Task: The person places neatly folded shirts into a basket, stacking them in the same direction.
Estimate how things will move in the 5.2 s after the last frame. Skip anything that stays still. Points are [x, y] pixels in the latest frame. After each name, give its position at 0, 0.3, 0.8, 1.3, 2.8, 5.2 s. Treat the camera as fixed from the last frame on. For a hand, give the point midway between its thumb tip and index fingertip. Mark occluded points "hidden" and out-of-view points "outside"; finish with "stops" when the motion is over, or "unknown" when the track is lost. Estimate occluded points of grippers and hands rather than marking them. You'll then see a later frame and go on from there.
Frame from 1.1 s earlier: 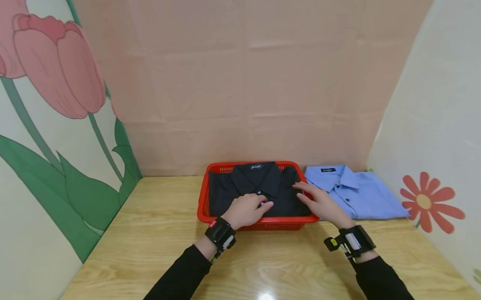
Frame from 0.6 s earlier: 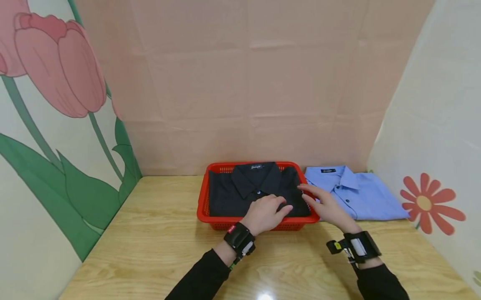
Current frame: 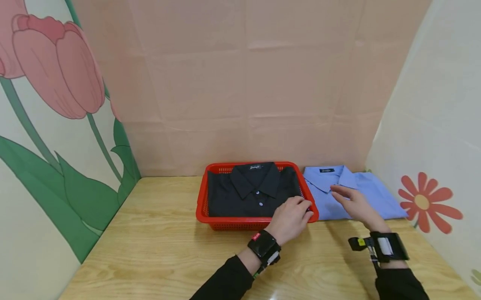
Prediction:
folded light blue shirt: [352, 194] [352, 194] [352, 194] [352, 194] [350, 201] [357, 218]
left hand: [324, 209] [334, 214] [352, 223] [355, 235] [342, 228] unknown
right hand: [343, 190] [361, 194] [379, 201] [390, 205] [405, 206] [408, 217]

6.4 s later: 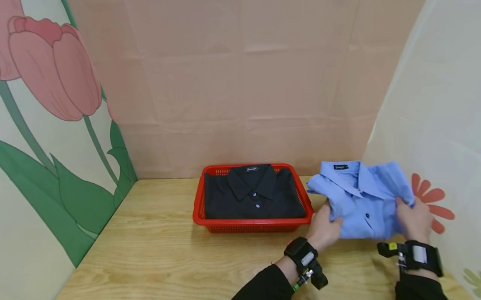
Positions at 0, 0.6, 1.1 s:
folded light blue shirt: [362, 203] [357, 196] [342, 190]
left hand: [352, 207] [344, 194] [329, 198]
right hand: [413, 204] [405, 197] [395, 187]

